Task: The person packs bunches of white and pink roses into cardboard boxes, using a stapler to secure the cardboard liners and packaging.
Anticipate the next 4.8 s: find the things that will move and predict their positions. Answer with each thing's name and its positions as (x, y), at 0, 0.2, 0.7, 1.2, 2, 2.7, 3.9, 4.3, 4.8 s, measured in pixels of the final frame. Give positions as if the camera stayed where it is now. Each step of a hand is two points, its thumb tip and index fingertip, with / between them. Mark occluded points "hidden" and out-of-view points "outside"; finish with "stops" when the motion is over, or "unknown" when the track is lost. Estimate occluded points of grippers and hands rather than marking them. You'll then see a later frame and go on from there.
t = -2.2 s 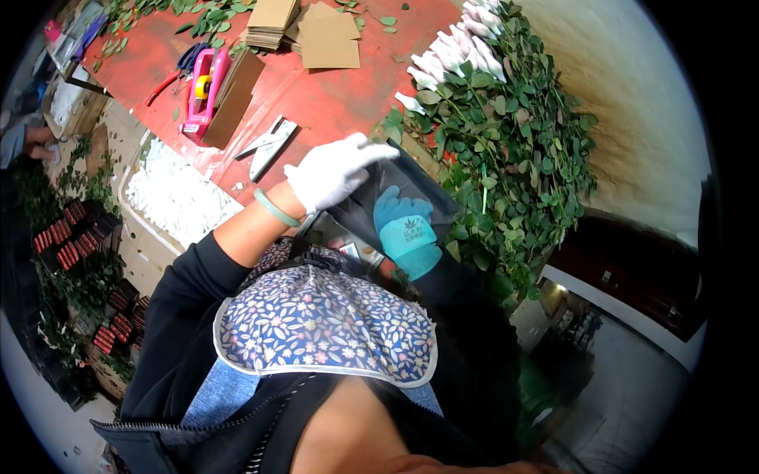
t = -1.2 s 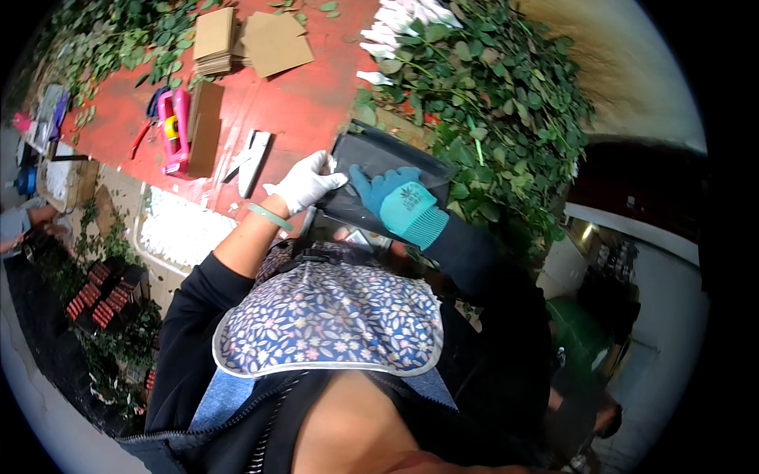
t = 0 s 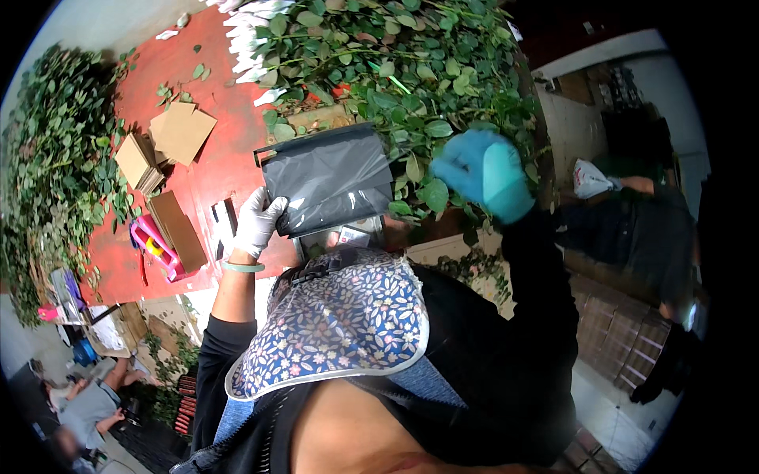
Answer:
rose bunch in black wrapping: (338, 178) (338, 178) (340, 178) (334, 178) (335, 170) (332, 165) (336, 157) (343, 157) (349, 159)
silver plier stapler: (224, 228) (224, 228) (224, 228) (224, 228) (224, 228) (224, 228) (225, 215) (242, 226) (262, 194)
left hand: (285, 200)/(274, 207) (286, 200)/(275, 207) (283, 197)/(273, 204) (280, 200)/(268, 208) (286, 207)/(279, 210) (263, 218)/(252, 214) (262, 227)/(221, 204) (259, 246)/(264, 219) (255, 230)/(267, 209)
right hand: (436, 172)/(452, 158) (387, 246)/(403, 182) (396, 167)/(395, 164) (410, 173)/(414, 141) (342, 230)/(312, 195) (349, 214)/(314, 193) (331, 228)/(320, 182) (333, 226)/(321, 184) (331, 218)/(321, 184)

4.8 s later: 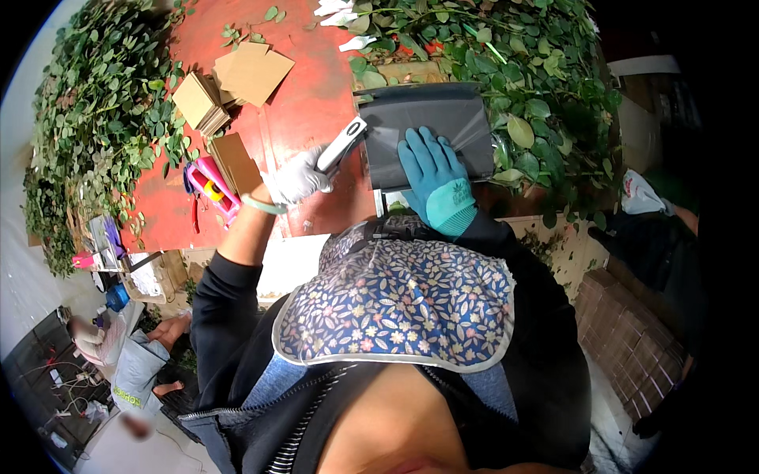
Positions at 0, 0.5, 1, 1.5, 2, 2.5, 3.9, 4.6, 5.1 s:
rose bunch in black wrapping: (441, 122) (444, 125) (447, 127) (429, 123) (451, 128) (458, 118) (455, 134) (456, 167) (457, 166)
silver plier stapler: (339, 147) (330, 145) (350, 161) (359, 165) (337, 190) (353, 196) (312, 131) (306, 154) (329, 144)
left hand: (326, 185)/(341, 163) (308, 173)/(325, 156) (321, 185)/(341, 174) (332, 177)/(337, 173) (332, 192)/(339, 176) (358, 189)/(355, 164) (342, 132)/(351, 140) (327, 145)/(327, 157) (353, 162)/(368, 169)
right hand: (414, 182)/(409, 144) (412, 184)/(391, 153) (413, 180)/(394, 155) (427, 180)/(426, 141) (522, 139)/(507, 114) (511, 114)/(497, 100) (502, 146)/(502, 124) (508, 186)/(508, 159) (511, 178)/(511, 154)

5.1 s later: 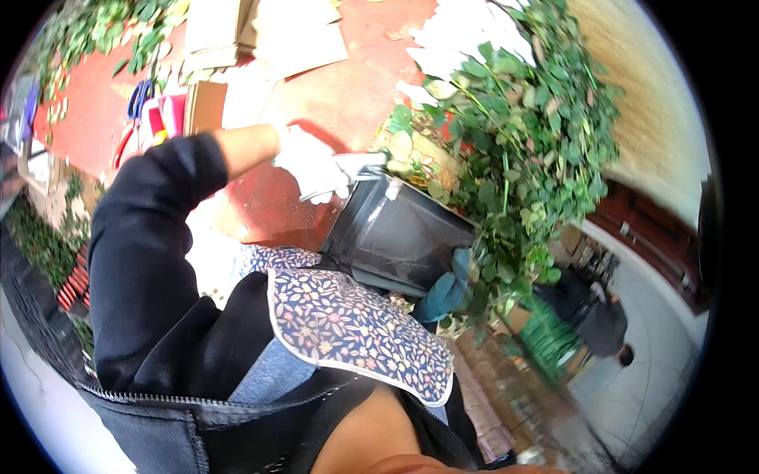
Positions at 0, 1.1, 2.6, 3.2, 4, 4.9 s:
rose bunch in black wrapping: (409, 237) (448, 206) (431, 196) (423, 191) (413, 183) (413, 183)
silver plier stapler: (355, 165) (415, 162) (436, 251) (432, 234) (391, 244) (311, 158)
left hand: (346, 185)/(346, 196) (412, 181)/(410, 159) (395, 228)/(427, 205) (383, 221)/(421, 201) (402, 247)/(419, 230) (247, 141)/(233, 133)
right hand: (449, 273)/(458, 256) (392, 207)/(437, 173) (435, 275)/(438, 252) (437, 260)/(438, 248) (471, 209)/(477, 177) (495, 223)/(506, 195)

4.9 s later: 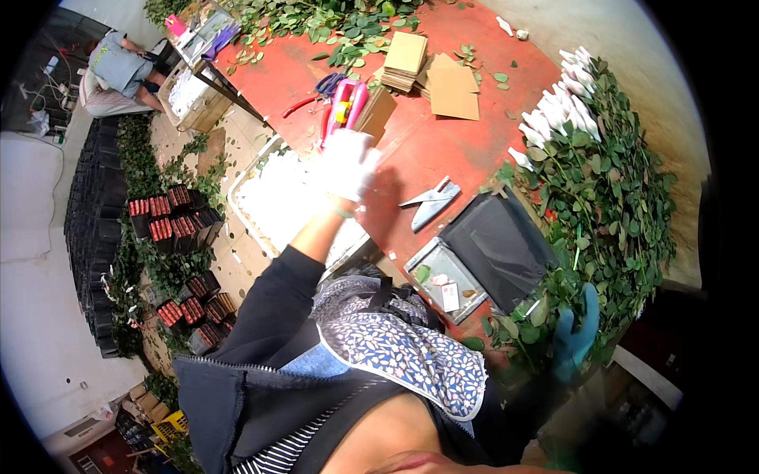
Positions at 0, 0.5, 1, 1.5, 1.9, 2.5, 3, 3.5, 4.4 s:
strip of clear tape: hidden (322, 219) (330, 226) (538, 275) (515, 267) (514, 289) (508, 284) (501, 267) hidden
left hand: (379, 155)/(370, 143) (304, 243)/(309, 242) (315, 274)/(319, 276) (476, 307)/(476, 310) (514, 309)/(511, 313) (498, 320)/(497, 323) (499, 314)/(498, 315) (490, 279)/(486, 280) (438, 272)/(437, 269)
right hand: (568, 308)/(585, 283) (364, 253)/(363, 241) (333, 184)/(330, 185) (579, 236)/(571, 226) (524, 228)/(525, 225) (576, 236)/(568, 234) (497, 315)/(499, 299) (504, 308)/(504, 279) (479, 311)/(485, 292)

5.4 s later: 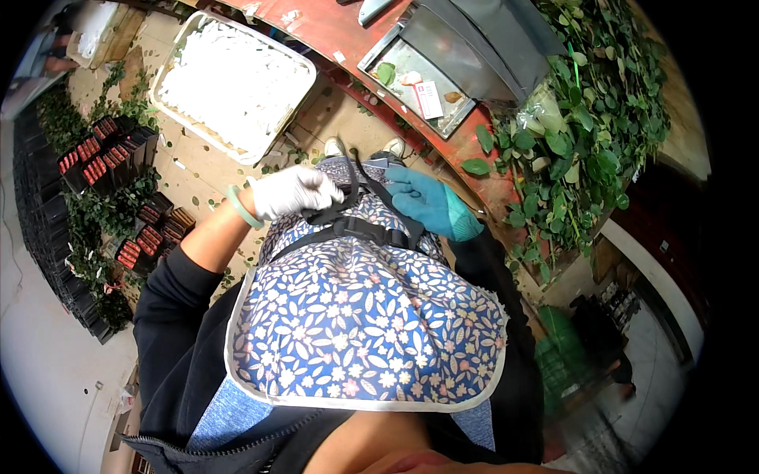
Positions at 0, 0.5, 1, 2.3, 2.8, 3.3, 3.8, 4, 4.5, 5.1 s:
strip of clear tape: hidden hidden hidden hidden hidden hidden hidden hidden outside (234, 38)
left hand: (331, 198)/(340, 193) (338, 181)/(341, 160) (348, 164)/(354, 154) (377, 192)/(390, 184) (397, 215)/(399, 207) (407, 211)/(409, 206) (257, 17)/(252, 15) outside outside (241, 67)/(250, 67)
right hand: (401, 200)/(391, 181) (370, 193)/(353, 178) (401, 195)/(390, 182) (404, 205)/(401, 187) (411, 220)/(405, 188) (479, 189)/(474, 158) (459, 133)/(447, 113) (428, 119)/(415, 100) (323, 83)/(315, 70) outside

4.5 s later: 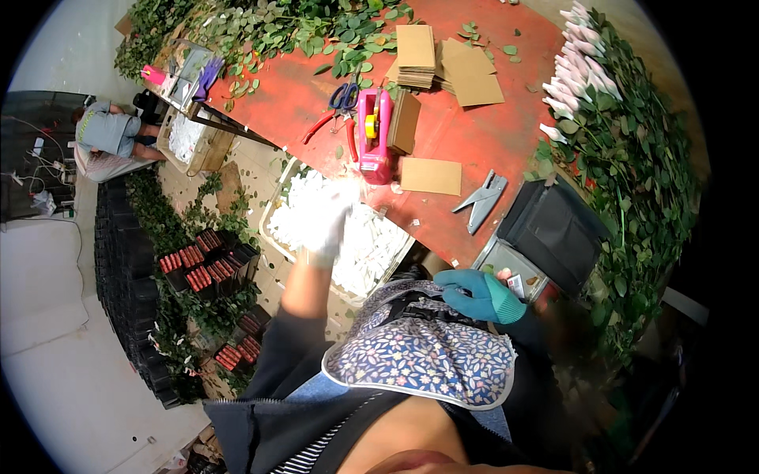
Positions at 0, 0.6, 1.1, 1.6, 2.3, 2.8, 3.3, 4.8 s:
rose bunch in black wrapping: (561, 237) (561, 237) (561, 237) (561, 237) (561, 237) (566, 238) (577, 242) (521, 367)
strip of clear tape: (359, 192) (367, 225) (458, 244) (564, 244) (498, 215) hidden hidden hidden
left hand: (357, 191)/(361, 188) (376, 253)/(382, 252) (439, 265)/(437, 255) (538, 236)/(535, 215) (466, 216)/(447, 193) (504, 187)/(500, 174) (555, 205)/(549, 199) (486, 417)/(485, 370)
right hand: (451, 296)/(443, 281) (379, 179)/(367, 183) (497, 243)/(484, 225) (597, 242)/(596, 232) (574, 265)/(575, 248) (550, 314)/(548, 300) (576, 296)/(568, 271) (544, 364)/(540, 346)

